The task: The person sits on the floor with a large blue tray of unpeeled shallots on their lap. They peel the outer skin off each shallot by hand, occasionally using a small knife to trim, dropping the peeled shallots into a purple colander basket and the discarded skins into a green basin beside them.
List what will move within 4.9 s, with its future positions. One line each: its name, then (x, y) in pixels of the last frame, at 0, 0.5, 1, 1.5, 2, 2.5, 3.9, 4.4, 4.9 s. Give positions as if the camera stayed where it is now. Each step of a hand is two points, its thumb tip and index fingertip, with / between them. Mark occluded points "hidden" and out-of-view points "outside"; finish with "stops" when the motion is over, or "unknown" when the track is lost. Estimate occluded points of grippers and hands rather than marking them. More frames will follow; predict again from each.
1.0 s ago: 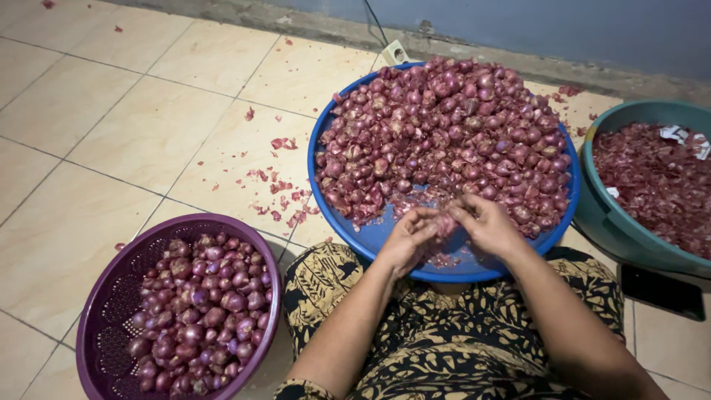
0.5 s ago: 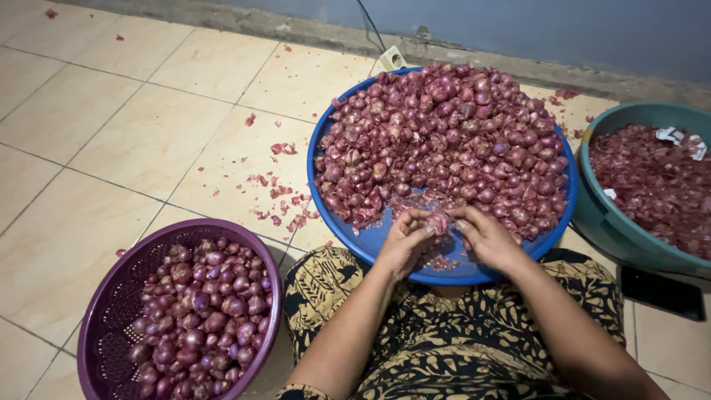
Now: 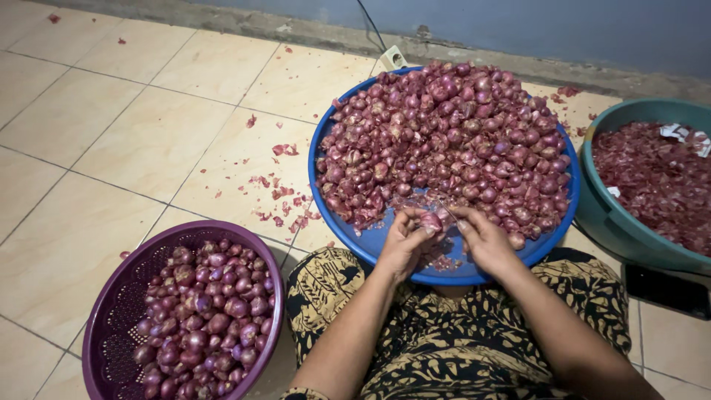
small knife: (447, 216) (446, 215) (450, 217) hidden hidden hidden (438, 227) stops
left hand: (428, 231)/(422, 214) (432, 231)/(423, 211) (437, 235)/(432, 215) (420, 221)/(422, 212) (434, 233)/(431, 217) (436, 236)/(431, 218) (435, 237)/(438, 225) (428, 231)/(434, 217) (430, 236)/(435, 233)
right hand: (458, 227)/(450, 211) (458, 229)/(449, 213) (465, 228)/(452, 217) (453, 235)/(442, 218) (441, 226)/(444, 221) (445, 226)/(449, 216) (450, 238)/(445, 228) (457, 244)/(449, 217) (450, 244)/(445, 232)

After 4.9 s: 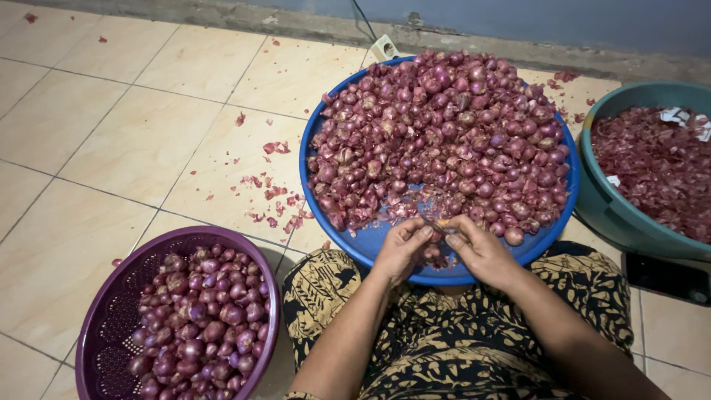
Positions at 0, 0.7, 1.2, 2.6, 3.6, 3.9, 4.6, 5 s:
small knife: (435, 223) (436, 225) hidden hidden (455, 219) stops
left hand: (428, 231)/(433, 227) (434, 233)/(428, 218) (429, 227)/(421, 216) (426, 226)/(417, 219) (445, 249)/(434, 224) (442, 245)/(433, 220) stops
right hand: (448, 239)/(443, 227) (447, 237)/(441, 221) (451, 239)/(444, 215) (456, 231)/(448, 212) (458, 232)/(454, 219) (466, 236)/(454, 219) stops

